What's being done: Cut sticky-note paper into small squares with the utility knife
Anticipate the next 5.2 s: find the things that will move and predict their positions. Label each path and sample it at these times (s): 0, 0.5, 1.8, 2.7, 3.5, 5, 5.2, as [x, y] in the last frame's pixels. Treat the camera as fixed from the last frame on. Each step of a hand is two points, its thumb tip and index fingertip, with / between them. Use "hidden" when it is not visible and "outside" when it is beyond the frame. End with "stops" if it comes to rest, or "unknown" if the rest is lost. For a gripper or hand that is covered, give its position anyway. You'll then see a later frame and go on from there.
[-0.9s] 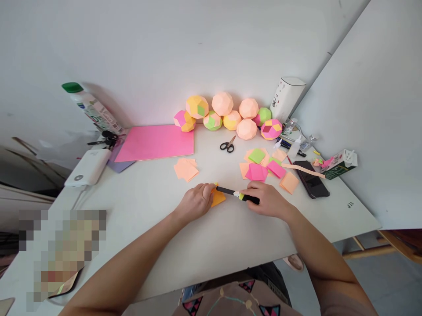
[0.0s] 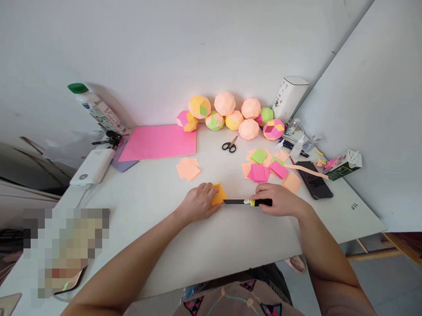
black and yellow utility knife: [249, 202] [250, 203] [249, 205] [248, 202] [244, 207] [237, 202] [234, 201]
left hand: [219, 202]/[214, 195] [219, 202]/[214, 195] [209, 197]/[215, 195] [221, 204]/[211, 198] [212, 197]/[211, 198] stops
right hand: [264, 203]/[249, 202] [265, 204]/[249, 203] [264, 206]/[249, 205] [263, 204]/[247, 201] [259, 214]/[247, 211] [247, 210]/[239, 202] [243, 209]/[235, 200]

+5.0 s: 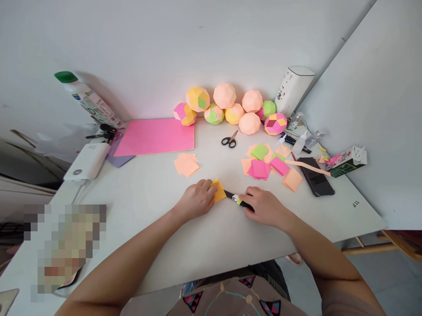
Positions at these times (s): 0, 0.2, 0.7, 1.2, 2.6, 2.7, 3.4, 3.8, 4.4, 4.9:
black and yellow utility knife: [237, 199] [234, 198] [233, 196] [234, 193] [239, 194] [240, 193] [245, 191] [248, 190] [249, 194] [249, 199]
left hand: [211, 194]/[210, 195] [210, 193]/[210, 196] [211, 193]/[210, 196] [211, 193]/[211, 195] [220, 198]/[211, 193] [219, 197]/[211, 194] [208, 192]/[214, 191] [219, 197]/[214, 191] [213, 193]/[212, 194] [209, 191]/[214, 191]
right hand: [247, 207]/[238, 199] [242, 206]/[235, 197] [242, 203]/[235, 195] [242, 201]/[235, 192] [250, 199]/[239, 193] [251, 199]/[240, 193] [259, 197]/[245, 191] [262, 195]/[248, 190] [264, 198]/[248, 193] [265, 202]/[248, 199]

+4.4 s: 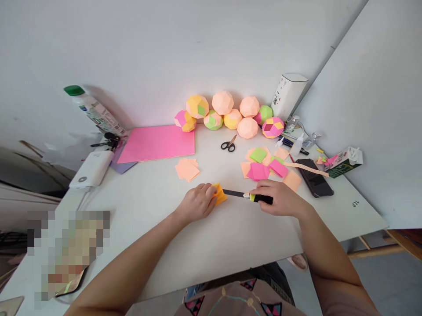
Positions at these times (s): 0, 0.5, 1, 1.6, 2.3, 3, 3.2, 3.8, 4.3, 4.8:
black and yellow utility knife: [249, 196] [249, 202] [249, 200] [249, 200] [245, 199] [248, 204] stops
left hand: [214, 196]/[213, 197] [209, 195]/[215, 194] [217, 197]/[213, 196] [212, 194]/[214, 195] [214, 194]/[215, 194] [215, 198]/[214, 195] [220, 202]/[214, 195] [217, 201]/[214, 196] [217, 202]/[214, 196] [214, 200]/[213, 198]
right hand: [264, 200]/[248, 196] [264, 204]/[248, 201] [264, 203]/[248, 200] [264, 203]/[247, 200] [259, 203]/[245, 199] [263, 205]/[248, 205] stops

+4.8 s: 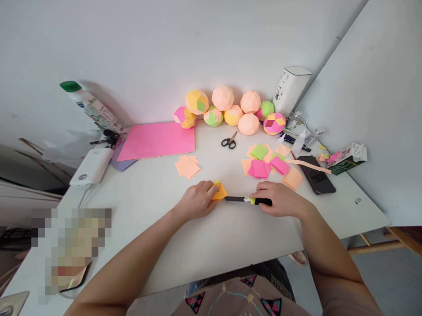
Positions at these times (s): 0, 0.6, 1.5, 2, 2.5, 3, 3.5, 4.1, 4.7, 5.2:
black and yellow utility knife: [249, 200] [244, 205] [243, 204] [241, 202] [239, 200] [239, 197] [235, 193] [232, 191] [231, 189] [247, 193]
right hand: [264, 202]/[250, 201] [258, 207]/[243, 205] [255, 211]/[244, 205] [253, 209]/[242, 204] [250, 207]/[241, 199] [248, 204]/[239, 196] [243, 201]/[235, 193] [239, 199]/[233, 190] [239, 197]/[231, 189] [261, 196]/[247, 193]

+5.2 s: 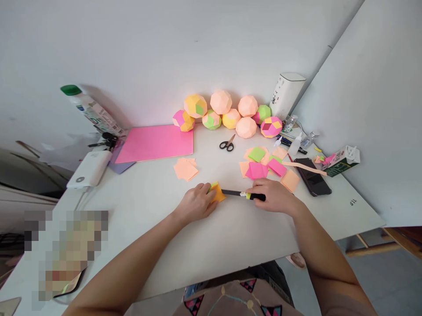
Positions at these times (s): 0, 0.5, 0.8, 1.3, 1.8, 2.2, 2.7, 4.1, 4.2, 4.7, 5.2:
black and yellow utility knife: [245, 195] [246, 201] [246, 199] [246, 200] [245, 202] [242, 204] stops
left hand: [214, 199]/[209, 199] [217, 201]/[210, 198] [217, 201]/[209, 199] [216, 201]/[209, 201] [215, 203]/[210, 200] [208, 203]/[210, 200] [205, 201]/[211, 199] [211, 204]/[210, 199] [211, 202]/[210, 200] stops
right hand: [258, 197]/[244, 194] [261, 203]/[246, 201] [261, 200]/[246, 198] [260, 201]/[245, 199] [259, 203]/[244, 201] [256, 205]/[242, 204] [255, 206]/[241, 205] [253, 204]/[239, 202] [253, 204]/[239, 202] [253, 209]/[240, 204] [252, 210]/[240, 206]

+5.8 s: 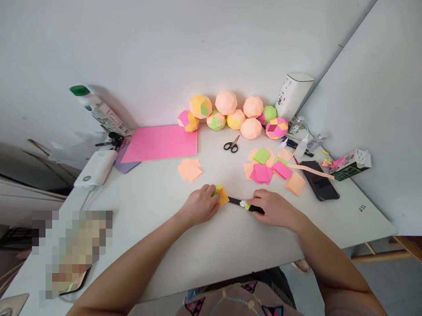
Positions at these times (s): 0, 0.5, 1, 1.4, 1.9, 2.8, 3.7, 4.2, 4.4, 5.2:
black and yellow utility knife: [245, 205] [244, 202] [240, 199] [236, 197] [234, 194] [248, 206] [247, 206] [249, 206] [248, 203] [248, 198]
left hand: [216, 201]/[212, 204] [216, 202]/[212, 204] [216, 201]/[212, 204] [215, 201]/[212, 204] [219, 204]/[213, 203] [212, 199]/[212, 203] [219, 204]/[215, 200] [217, 202]/[215, 201] [220, 203]/[222, 189] [215, 195]/[218, 196]
right hand: [256, 211]/[245, 206] [253, 208]/[244, 201] [250, 206]/[241, 198] [245, 204]/[238, 195] [242, 203]/[235, 193] [264, 207]/[248, 207] [262, 208]/[248, 205] [263, 208]/[248, 207] [262, 206]/[248, 203] [261, 201]/[249, 197]

